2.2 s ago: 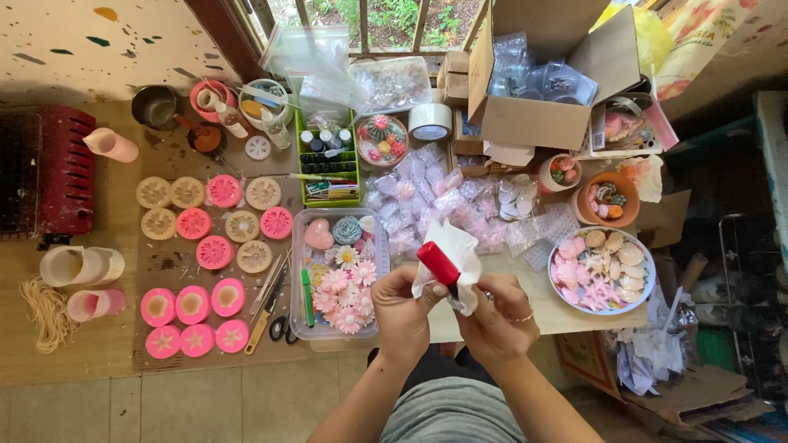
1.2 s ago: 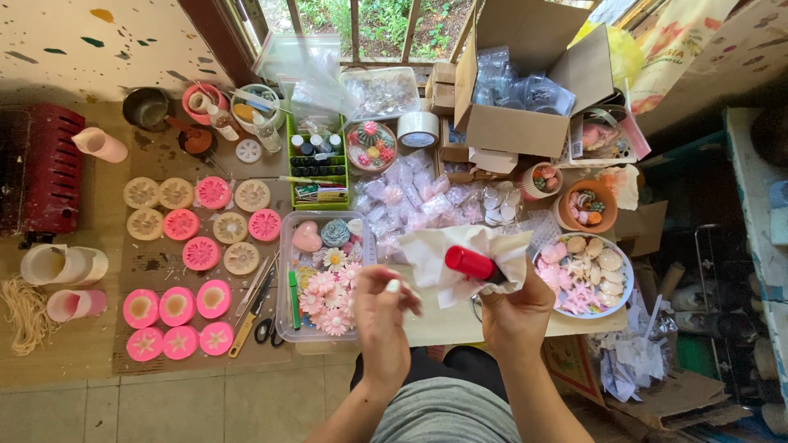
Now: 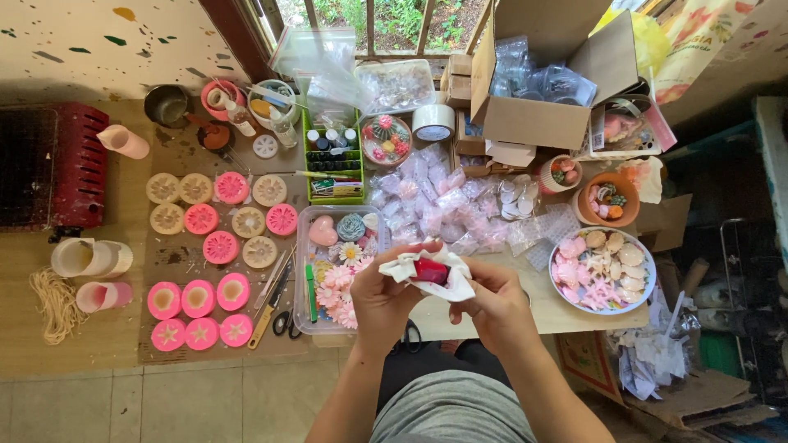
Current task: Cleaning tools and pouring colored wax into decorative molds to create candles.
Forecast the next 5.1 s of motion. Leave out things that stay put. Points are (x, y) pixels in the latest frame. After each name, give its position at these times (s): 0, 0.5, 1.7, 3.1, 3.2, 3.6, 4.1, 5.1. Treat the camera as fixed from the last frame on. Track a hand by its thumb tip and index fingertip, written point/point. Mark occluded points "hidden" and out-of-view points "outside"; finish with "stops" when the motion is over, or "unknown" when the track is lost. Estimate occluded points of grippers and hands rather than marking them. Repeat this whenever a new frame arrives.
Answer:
small red dye bottle with black cap: (432, 271) (421, 262) (428, 257) (612, 254) (615, 253) (623, 255) (634, 259) (633, 279)
white tissue with pink stains: (431, 268) (420, 253) (421, 255) (601, 244) (604, 243) (616, 239) (643, 245) (650, 254)
left hand: (431, 287)/(416, 248) (414, 273)/(399, 246) (403, 256)/(412, 246) (574, 247)/(564, 234) (579, 247)/(568, 234) (591, 247)/(585, 233) (621, 269)/(618, 262) (647, 293)/(632, 265)
right hand: (464, 281)/(446, 266) (443, 281)/(448, 253) (441, 276)/(443, 251) (631, 279)/(659, 260) (635, 281)/(665, 262) (642, 280)/(666, 266) (661, 284)/(660, 254) (656, 293)/(666, 283)

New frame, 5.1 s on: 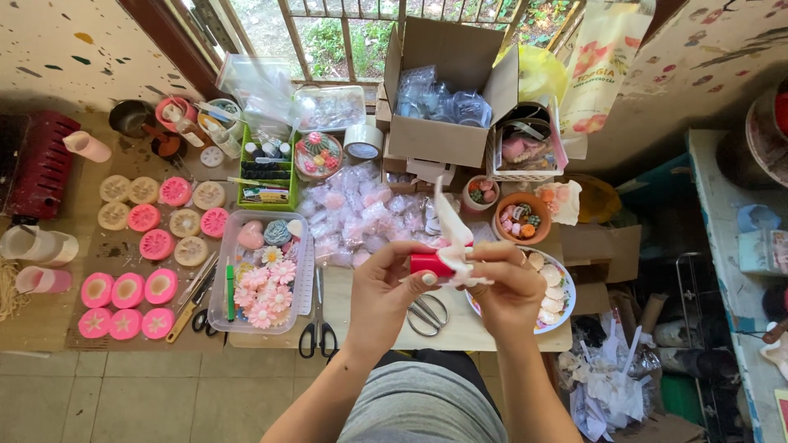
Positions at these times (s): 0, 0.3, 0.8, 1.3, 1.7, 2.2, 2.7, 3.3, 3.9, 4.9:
small red dye bottle with black cap: (433, 265) (404, 242) (413, 250) (440, 242) (466, 259) (468, 250) (463, 249) (438, 257) (452, 258) (439, 251)
white tissue with pink stains: (456, 244) (470, 251) (485, 210) (457, 254) (456, 261) (466, 251) (452, 261) (441, 272) (464, 254) (465, 245)
left hand: (434, 275)/(431, 251) (388, 261)/(387, 234) (382, 259)/(391, 245) (410, 250)/(415, 242) (440, 263)/(435, 249) (451, 292)/(407, 224) (427, 257)/(424, 249) (446, 262)/(454, 235) (447, 268)/(449, 245) (428, 259)/(422, 245)
right hand: (461, 281)/(467, 271) (508, 264)/(507, 247) (516, 231)/(515, 215) (464, 274)/(466, 244) (451, 272)/(454, 249) (484, 267)/(467, 235) (468, 265)/(465, 262) (467, 259)/(440, 265) (470, 244)/(457, 248) (466, 251)/(447, 246)

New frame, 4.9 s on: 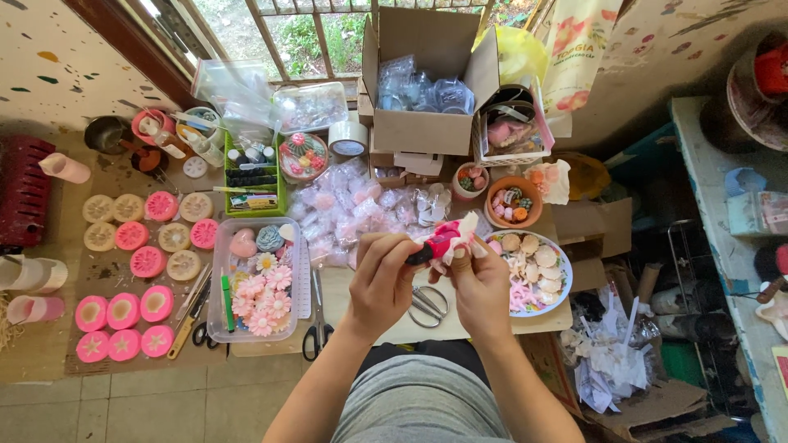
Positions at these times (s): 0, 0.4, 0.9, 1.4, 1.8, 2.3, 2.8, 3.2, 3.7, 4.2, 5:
small red dye bottle with black cap: (432, 247) (427, 244) (438, 243) (470, 251) (481, 254) (485, 287) (438, 239) (443, 253) (429, 257) (384, 238) (310, 238)
white tissue with pink stains: (458, 237) (466, 245) (500, 240) (481, 260) (482, 270) (504, 303) (469, 275) (459, 275) (450, 275) (408, 246) (332, 241)
left hand: (421, 256)/(413, 243) (411, 252)/(403, 243) (412, 238)/(422, 233) (474, 252)/(471, 238) (485, 259)/(492, 244) (471, 282)/(489, 267) (421, 228)/(421, 214) (438, 248)/(434, 230) (426, 254)/(424, 238) (370, 237)/(366, 230) (302, 244)/(293, 234)
right hand: (459, 244)/(440, 241) (453, 248)/(451, 247) (518, 250)/(498, 219) (478, 266)/(486, 235) (491, 266)/(470, 269) (481, 272)/(477, 291) (471, 278)/(469, 249) (446, 278)/(455, 259) (448, 278)/(441, 284) (403, 249)/(405, 253) (339, 243)/(337, 232)

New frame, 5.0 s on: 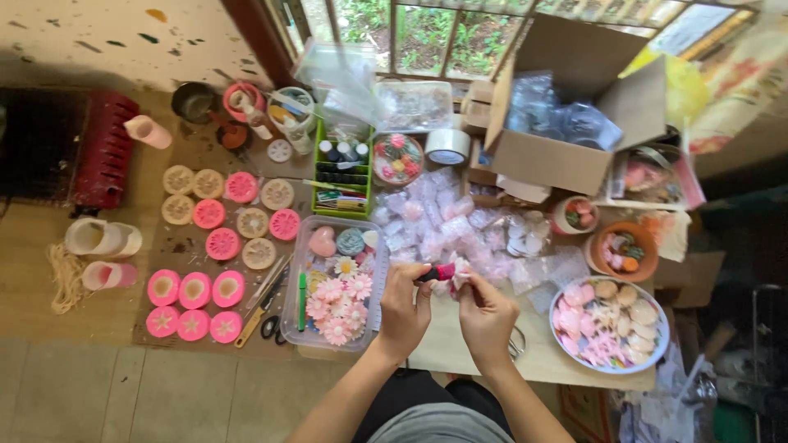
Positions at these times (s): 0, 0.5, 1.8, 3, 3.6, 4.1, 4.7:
small red dye bottle with black cap: (437, 272) (324, 253) (307, 238) (311, 193) hidden hidden hidden
white tissue with pink stains: (457, 277) (411, 201) hidden (369, 160) (558, 243) (640, 358) hidden
left hand: (431, 279)/(425, 267) (315, 260)/(310, 258) (294, 245)/(293, 245) (305, 197)/(300, 197) (366, 167)/(360, 164) (358, 206)/(352, 194) (458, 309)/(463, 300)
right hand: (464, 281)/(463, 268) (411, 206)/(416, 197) (381, 191)/(374, 185) (383, 162)/(384, 159) (583, 263)/(585, 257) (678, 387)/(680, 383) outside/(685, 441)

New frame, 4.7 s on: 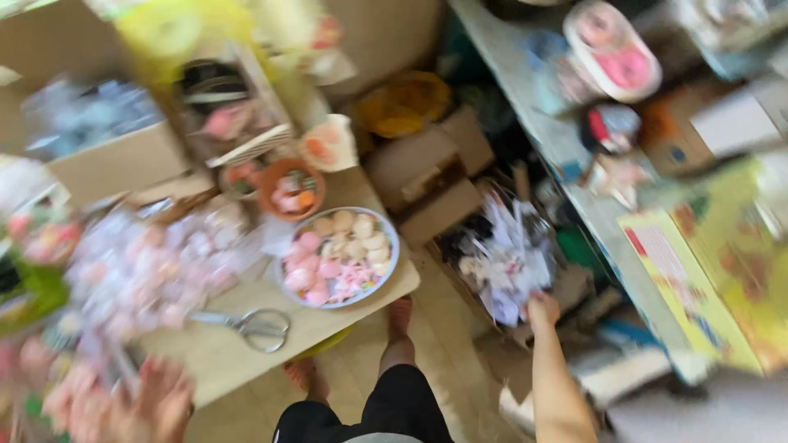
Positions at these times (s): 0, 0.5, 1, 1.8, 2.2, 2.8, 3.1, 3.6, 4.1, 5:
left hand: (136, 365)/(164, 343) outside outside outside outside outside outside outside outside outside
right hand: (530, 297)/(531, 292) (248, 435)/outside outside outside outside outside outside outside outside outside

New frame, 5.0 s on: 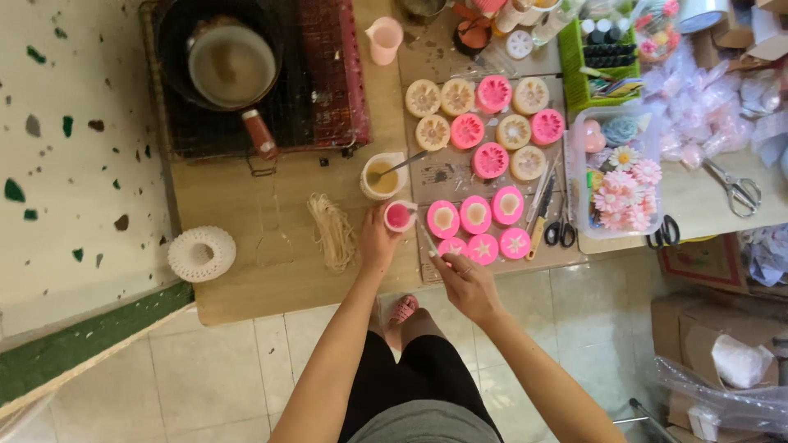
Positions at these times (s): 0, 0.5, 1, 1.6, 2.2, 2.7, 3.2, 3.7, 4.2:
thin stirring stick: (426, 237) (562, 216) hidden hidden hidden hidden hidden hidden hidden
clear plastic pipette: (539, 188) (539, 188) (542, 186) (474, 169) (399, 141) (392, 161) (398, 161) stops
left hand: (403, 231)/(388, 204) (391, 236)/(378, 227) (375, 229)/(367, 231) stops
right hand: (446, 273)/(433, 256) (558, 235)/(563, 228) (533, 209)/(540, 212) (515, 183)/(512, 174) (401, 139)/(400, 137) (397, 160)/(401, 157) (401, 160)/(405, 154) stops

